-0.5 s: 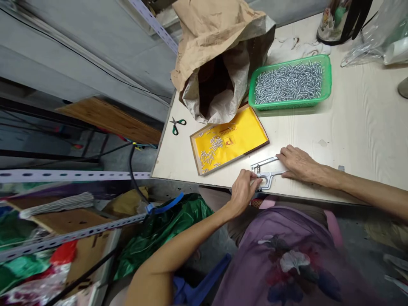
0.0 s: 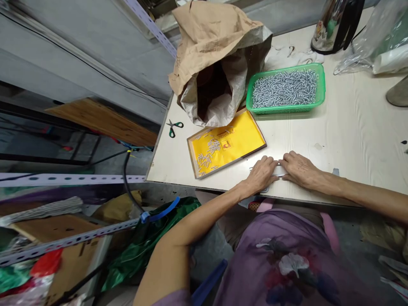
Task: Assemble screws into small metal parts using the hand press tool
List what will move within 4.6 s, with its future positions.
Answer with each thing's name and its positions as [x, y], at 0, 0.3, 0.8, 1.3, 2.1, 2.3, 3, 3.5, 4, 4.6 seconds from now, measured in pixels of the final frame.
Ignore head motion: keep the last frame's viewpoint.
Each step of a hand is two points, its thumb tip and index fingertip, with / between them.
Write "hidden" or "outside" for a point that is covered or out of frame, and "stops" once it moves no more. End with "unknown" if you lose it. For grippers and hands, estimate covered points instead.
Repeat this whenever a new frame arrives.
silver hand press pliers: [278, 171] [277, 172] [262, 174] [258, 167] [260, 174] [262, 174] [262, 177] [262, 176] [261, 177] [275, 173]
small metal part: hidden hidden hidden hidden [226, 165] [251, 179] [253, 181] [254, 183] [254, 183] hidden
left hand: [277, 177]/[277, 167] [277, 175]/[275, 174] [283, 188]/[288, 180] [242, 182]/[245, 179] [225, 167]/[227, 167] [253, 181]/[252, 183] [254, 184]/[252, 188] [255, 186]/[253, 190] [255, 186]/[253, 190] [274, 180]/[275, 162]
right hand: [283, 175]/[282, 167] [281, 171]/[283, 175] [283, 153]/[285, 154] [255, 177]/[256, 185] [273, 170]/[274, 169] [276, 180]/[277, 182] [275, 181]/[277, 184] [274, 183]/[273, 175] [275, 180]/[268, 160] [279, 179]/[273, 160]

